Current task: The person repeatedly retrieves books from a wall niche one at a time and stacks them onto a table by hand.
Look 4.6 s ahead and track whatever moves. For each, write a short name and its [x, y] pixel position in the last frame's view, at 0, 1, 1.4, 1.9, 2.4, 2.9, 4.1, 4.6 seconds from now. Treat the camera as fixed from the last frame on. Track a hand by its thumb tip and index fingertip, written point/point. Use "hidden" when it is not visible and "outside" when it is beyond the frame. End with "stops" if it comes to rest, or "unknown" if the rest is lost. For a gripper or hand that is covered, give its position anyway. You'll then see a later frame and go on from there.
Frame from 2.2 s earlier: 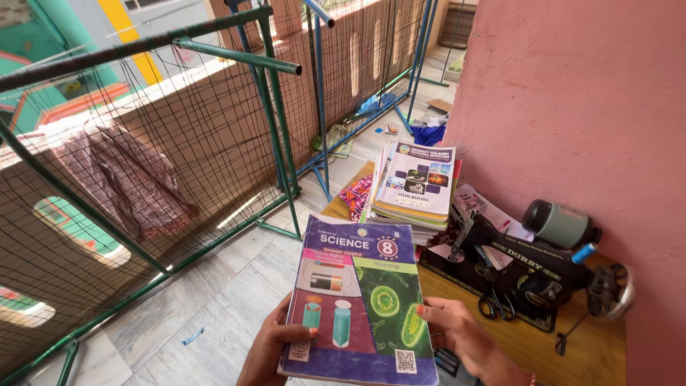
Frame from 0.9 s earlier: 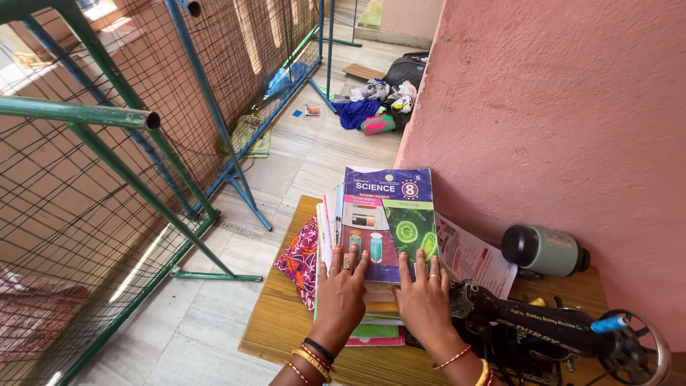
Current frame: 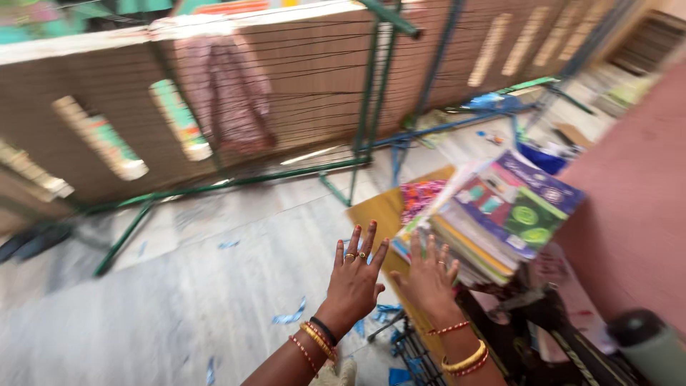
left hand: [382, 289]/[386, 241] outside unknown
right hand: [392, 274]/[417, 229] outside unknown

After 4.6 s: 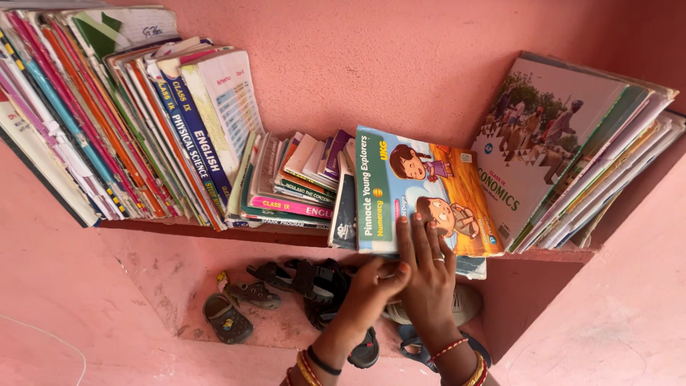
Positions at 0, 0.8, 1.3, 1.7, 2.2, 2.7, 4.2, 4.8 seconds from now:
bunch of books with Pinnacle Young Explorers cover: [423, 195] [427, 221] [403, 229] [404, 271] [387, 293] [406, 331] outside hidden
left hand: [404, 264]/[410, 260] [380, 278]/[387, 268] [385, 276]/[387, 264] [382, 293]/[381, 276] [364, 317]/[363, 294] [365, 331]/[371, 313] outside unknown
right hand: [397, 255]/[407, 219] [406, 289]/[404, 258] [399, 300]/[385, 267] [429, 293]/[452, 255] [450, 298]/[460, 282] [454, 313]/[439, 321] outside unknown

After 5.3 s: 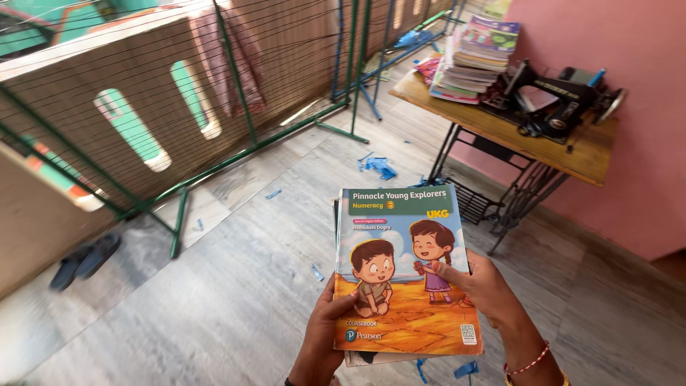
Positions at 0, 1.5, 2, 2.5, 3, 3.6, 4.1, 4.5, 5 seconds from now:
bunch of books with Pinnacle Young Explorers cover: [403, 270] [441, 132] [442, 90] [469, 41] [462, 58] [467, 49] stops
left hand: [355, 293]/[355, 268] [408, 152]/[405, 135] [412, 105]/[413, 89] [439, 57]/[440, 39] [456, 62]/[446, 47] [459, 54]/[446, 39] stops
right hand: [435, 264]/[432, 261] [455, 157]/[465, 141] [452, 111]/[468, 98] [484, 63]/[494, 53] [458, 69]/[473, 56] [460, 58]/[475, 45] stops

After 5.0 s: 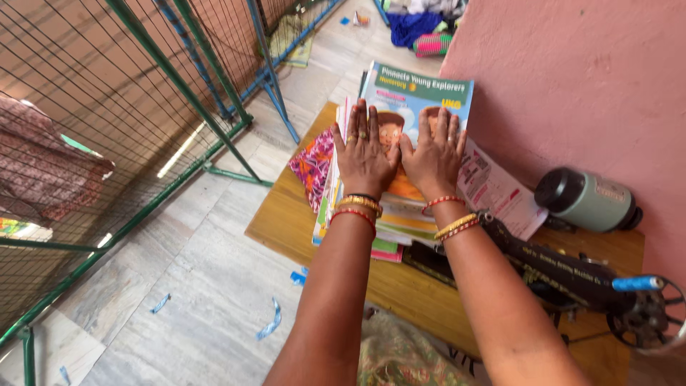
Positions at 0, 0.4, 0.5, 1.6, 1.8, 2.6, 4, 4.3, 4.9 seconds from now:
bunch of books with Pinnacle Young Explorers cover: [413, 133] [414, 128] [414, 129] [444, 174] [444, 174] hidden hidden hidden hidden
left hand: [398, 139]/[369, 104] [398, 137]/[369, 102] [399, 136]/[369, 101] [339, 284]/[328, 239] [275, 338]/[220, 311] outside unknown
right hand: [402, 137]/[425, 110] [403, 134]/[426, 106] [403, 131]/[425, 103] [349, 225]/[351, 200] [293, 265]/[288, 237] outside unknown

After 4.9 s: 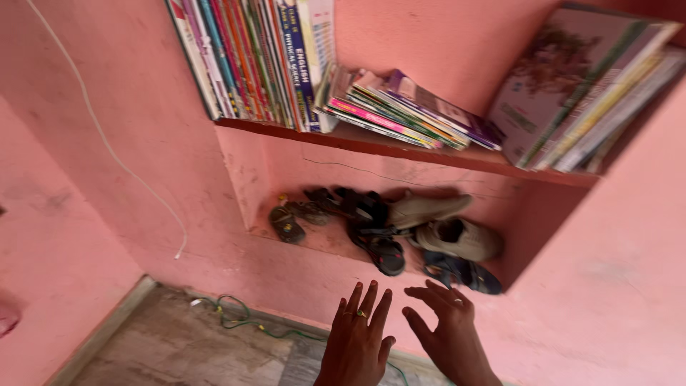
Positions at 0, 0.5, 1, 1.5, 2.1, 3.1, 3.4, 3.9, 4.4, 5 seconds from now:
bunch of books with purple Mathematics cover: [442, 109] [442, 109] [442, 109] [439, 111] [436, 106] [445, 115] [446, 112] [445, 113] [441, 129] [442, 155]
left hand: [393, 343]/[386, 293] [402, 228]/[399, 187] [410, 171]/[404, 129] [398, 155]/[407, 125] [396, 157]/[405, 127] [399, 163]/[406, 130] [398, 161]/[406, 130] [398, 170]/[408, 139] [430, 166]/[428, 157] [432, 175]/[433, 167]
right hand: [405, 311]/[408, 290] [405, 208]/[407, 192] [418, 122]/[424, 109] [421, 124]/[424, 112] [428, 108]/[429, 97] [454, 134]/[448, 106] [452, 136]/[447, 106] [446, 129]/[447, 110] [434, 151]/[441, 126] [442, 190]/[441, 155]

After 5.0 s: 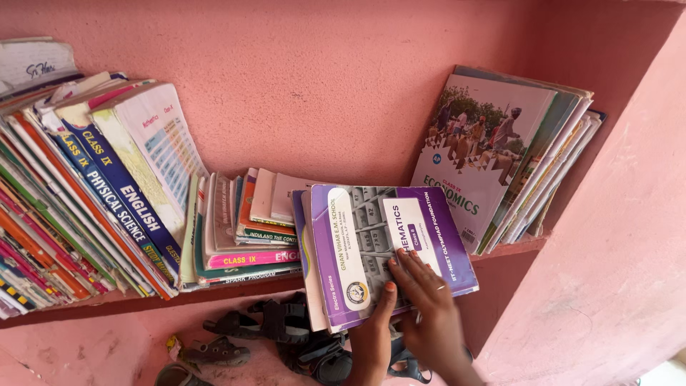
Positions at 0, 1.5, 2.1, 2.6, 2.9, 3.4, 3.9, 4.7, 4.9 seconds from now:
bunch of books with purple Mathematics cover: [390, 252] [392, 322] [434, 350] outside outside outside hidden hidden hidden
left hand: [389, 285]/[381, 265] [349, 339]/[338, 306] [358, 364]/[392, 316] outside/[416, 366] outside outside outside unknown
right hand: [408, 304]/[394, 261] [469, 320]/[461, 300] [524, 371]/[526, 351] outside outside outside unknown

